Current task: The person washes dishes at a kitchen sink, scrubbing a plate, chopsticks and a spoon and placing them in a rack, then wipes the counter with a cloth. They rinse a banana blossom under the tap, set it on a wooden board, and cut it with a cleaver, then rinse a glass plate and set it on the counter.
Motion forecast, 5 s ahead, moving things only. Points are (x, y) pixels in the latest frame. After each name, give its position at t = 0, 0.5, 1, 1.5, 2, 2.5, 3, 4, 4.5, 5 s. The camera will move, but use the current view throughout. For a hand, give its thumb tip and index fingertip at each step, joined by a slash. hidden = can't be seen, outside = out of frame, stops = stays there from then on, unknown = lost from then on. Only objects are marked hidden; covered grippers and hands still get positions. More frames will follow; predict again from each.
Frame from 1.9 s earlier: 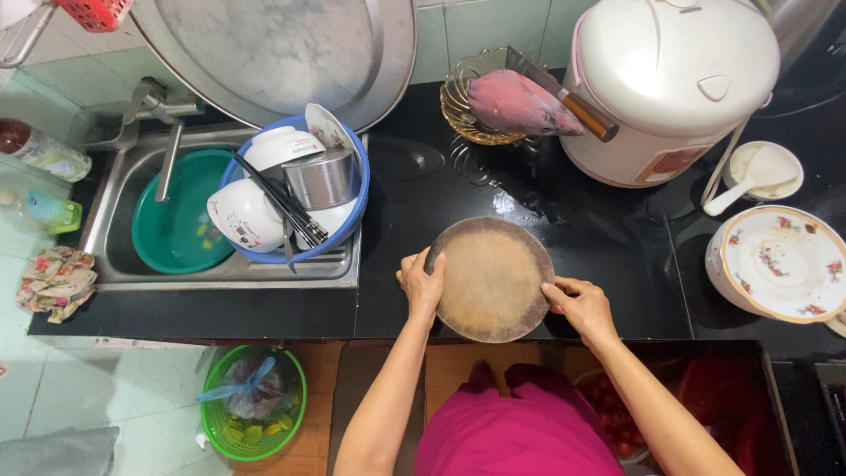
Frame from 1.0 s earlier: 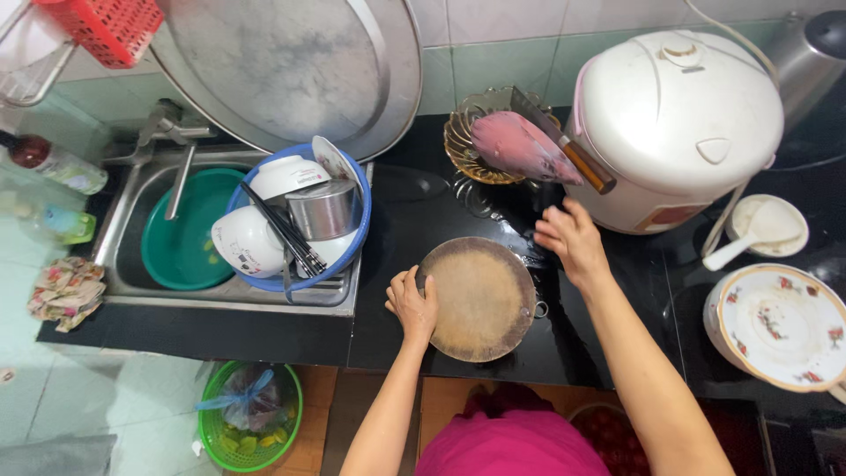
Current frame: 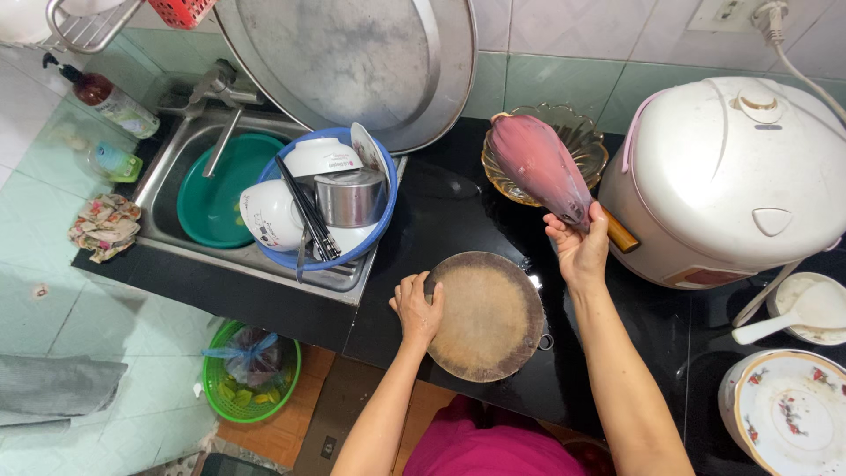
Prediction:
purple banana blossom: (539, 165) (509, 183) (355, 303) (237, 359) (156, 289) (149, 249) (165, 244) (206, 214) (216, 205) (214, 183)
left hand: (441, 288)/(428, 273) (434, 288)/(422, 271) (204, 321)/(266, 301) (144, 399)/(210, 354) (118, 330)/(155, 278) (94, 268)/(140, 233) (111, 238)/(161, 228) (172, 187)/(208, 189) (183, 179)/(211, 178) (189, 166)/(212, 166)
right hand: (600, 203)/(569, 202) (591, 220)/(551, 222) (439, 258)/(407, 281) (229, 259)/(236, 283) (95, 269)/(114, 241) (104, 201)/(118, 190) (158, 134)/(155, 139) (215, 145)/(212, 158) (213, 148)/(239, 157) (185, 196)/(213, 165)

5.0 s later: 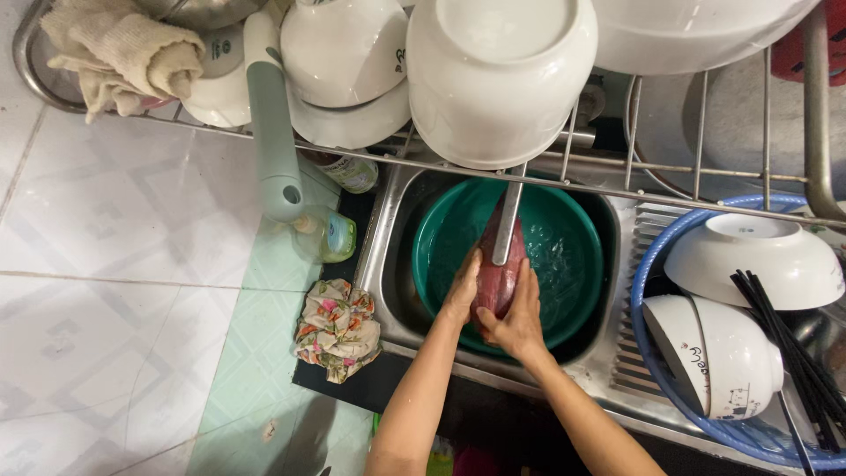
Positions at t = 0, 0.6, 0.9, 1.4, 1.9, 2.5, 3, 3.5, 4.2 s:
purple banana blossom: (500, 268) (486, 288) (481, 282) (492, 295) (502, 316) (508, 317) (500, 317) (506, 322) (507, 320)
left hand: (478, 251)/(486, 239) (480, 265)/(484, 250) (468, 264)/(466, 252) (478, 261)/(486, 261) (498, 276)/(515, 283) (505, 306)/(506, 272) (511, 311)/(491, 265) (500, 313)/(491, 270) (487, 288)/(499, 273)
right hand: (484, 302)/(531, 255) (481, 297)/(521, 251) (479, 276)/(488, 251) (500, 303)/(516, 264) (520, 231)/(507, 234) (524, 222)/(512, 220) (504, 247)/(506, 249) (528, 261)/(509, 259) (508, 224)/(494, 224)

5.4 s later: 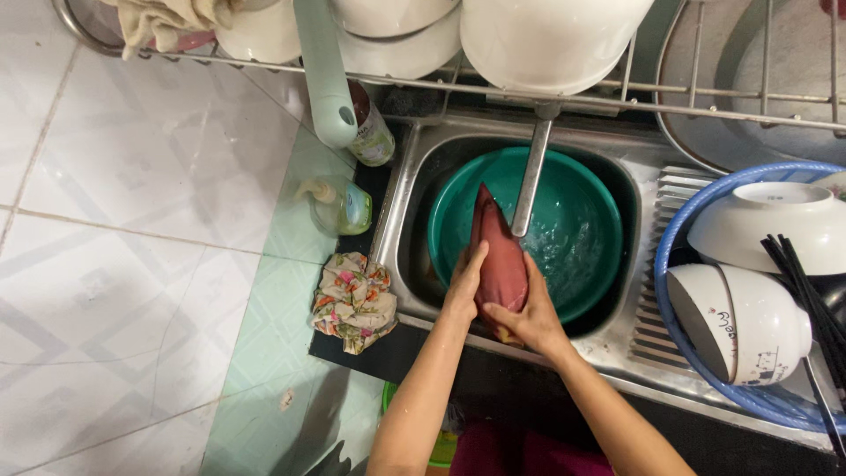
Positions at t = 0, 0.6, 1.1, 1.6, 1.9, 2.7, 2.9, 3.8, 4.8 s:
purple banana blossom: (497, 264) (460, 241) (471, 252) (479, 278) (522, 313) (613, 407) (656, 450) outside outside
left hand: (480, 242)/(483, 238) (470, 237)/(441, 228) (492, 267)/(451, 233) (513, 315)/(451, 257) (565, 352)/(491, 291) (675, 460)/(590, 389) outside/(616, 417) outside outside
right hand: (492, 302)/(526, 250) (503, 251)/(510, 231) (540, 186)/(555, 147) (534, 171)/(536, 109) (548, 215)/(546, 165) (659, 420)/(650, 370) outside/(719, 447) outside outside

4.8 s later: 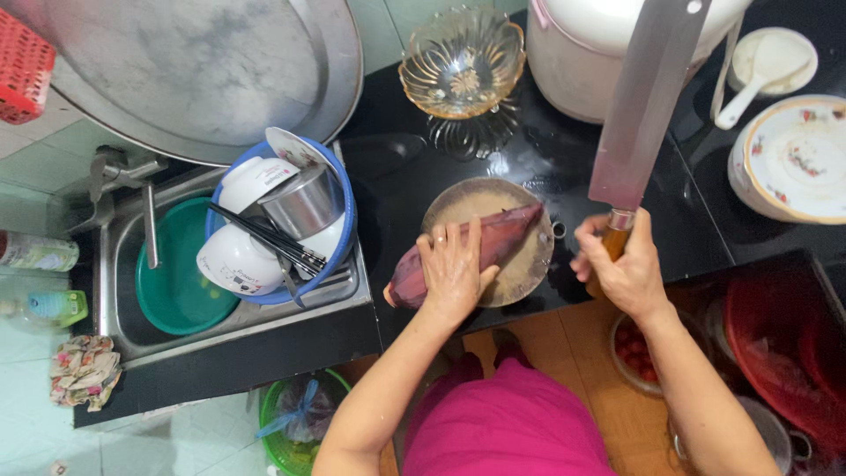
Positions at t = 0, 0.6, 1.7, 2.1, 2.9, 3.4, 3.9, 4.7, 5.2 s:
purple banana blossom: (463, 253) (453, 230) (457, 243) (449, 233) (454, 237) (462, 239) (460, 242) (482, 256) (475, 240)
cleaver with wooden handle: (637, 132) (539, 264) (571, 202) (573, 233) (528, 257) (532, 258) (550, 242) (515, 262) (532, 238)
left hand: (495, 272)/(475, 214) (493, 240)/(472, 197) (504, 251)/(479, 208) (509, 220)/(499, 195) (504, 195)/(496, 195) (498, 199)/(490, 195) (461, 163)/(464, 167) (494, 250)/(465, 207) (486, 255)/(481, 196)
right hand: (590, 235)/(607, 207) (567, 313)/(562, 275) (566, 268)/(576, 224) (569, 294)/(579, 253) (561, 303)/(538, 268) (565, 306)/(544, 273) (567, 301)/(565, 263) (534, 318)/(537, 282) (567, 295)/(550, 260)

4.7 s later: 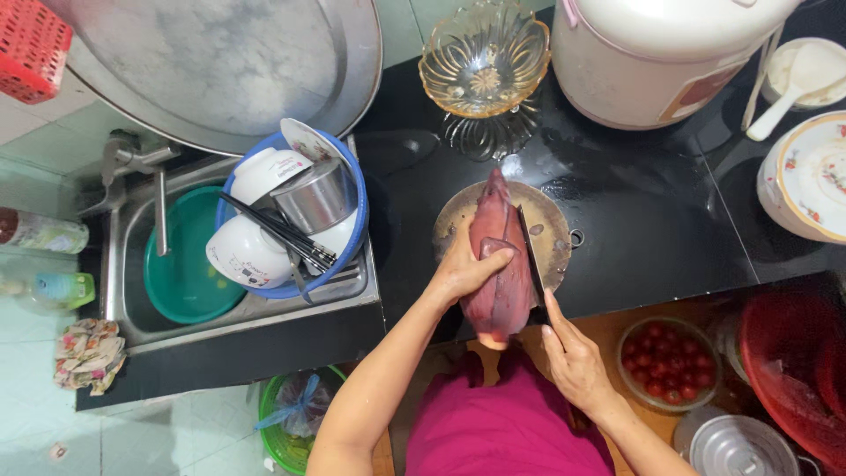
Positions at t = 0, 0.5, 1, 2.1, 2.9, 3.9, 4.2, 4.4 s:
purple banana blossom: (497, 262) (487, 247) (515, 268) (517, 249) (489, 243) (484, 233) stops
cleaver with wooden handle: (534, 271) (550, 248) (571, 230) (558, 168) (541, 121) (608, 250) (637, 270) (603, 254)
torn piece of purple bract: hidden hidden hidden hidden (535, 199) (496, 157) (440, 188) (430, 205)
left hand: (512, 257)/(482, 211) (502, 261)/(499, 200) (541, 273)/(547, 226) (518, 280)/(520, 223) (519, 228)/(522, 214) (502, 171)/(495, 151) (447, 201)/(439, 176) (438, 212)/(424, 188)
right hand: (549, 330)/(554, 292) (584, 307)/(569, 270) (595, 311)/(589, 251) (579, 228)/(565, 207) (557, 189)/(551, 177) (633, 308)/(628, 272) (648, 329)/(654, 293) (602, 297)/(612, 264)

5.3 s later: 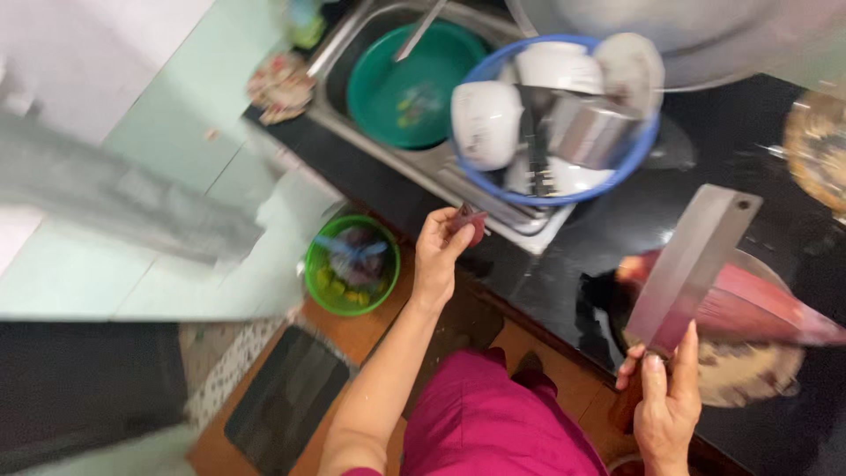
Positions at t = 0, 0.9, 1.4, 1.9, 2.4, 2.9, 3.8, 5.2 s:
cleaver with wooden handle: (682, 288) (360, 270) (386, 264) (515, 263) (778, 336) outside outside (704, 349)
amber scalloped glass dish: (820, 145) (820, 145) (820, 145) (820, 145) (820, 145) outside (821, 156) (519, 151)
left hand: (465, 231)/(457, 216) (265, 267)/(263, 272) (301, 234)/(302, 227) (447, 196)/(456, 190) (671, 219)/(684, 213) (839, 192)/(819, 171) (817, 180)/(819, 144) (469, 216)/(468, 172)
right hand: (647, 359)/(685, 319) (378, 300)/(376, 271) (397, 306)/(402, 275) (502, 324)/(520, 294) (723, 391)/(744, 376) outside outside (755, 387)/(744, 364)

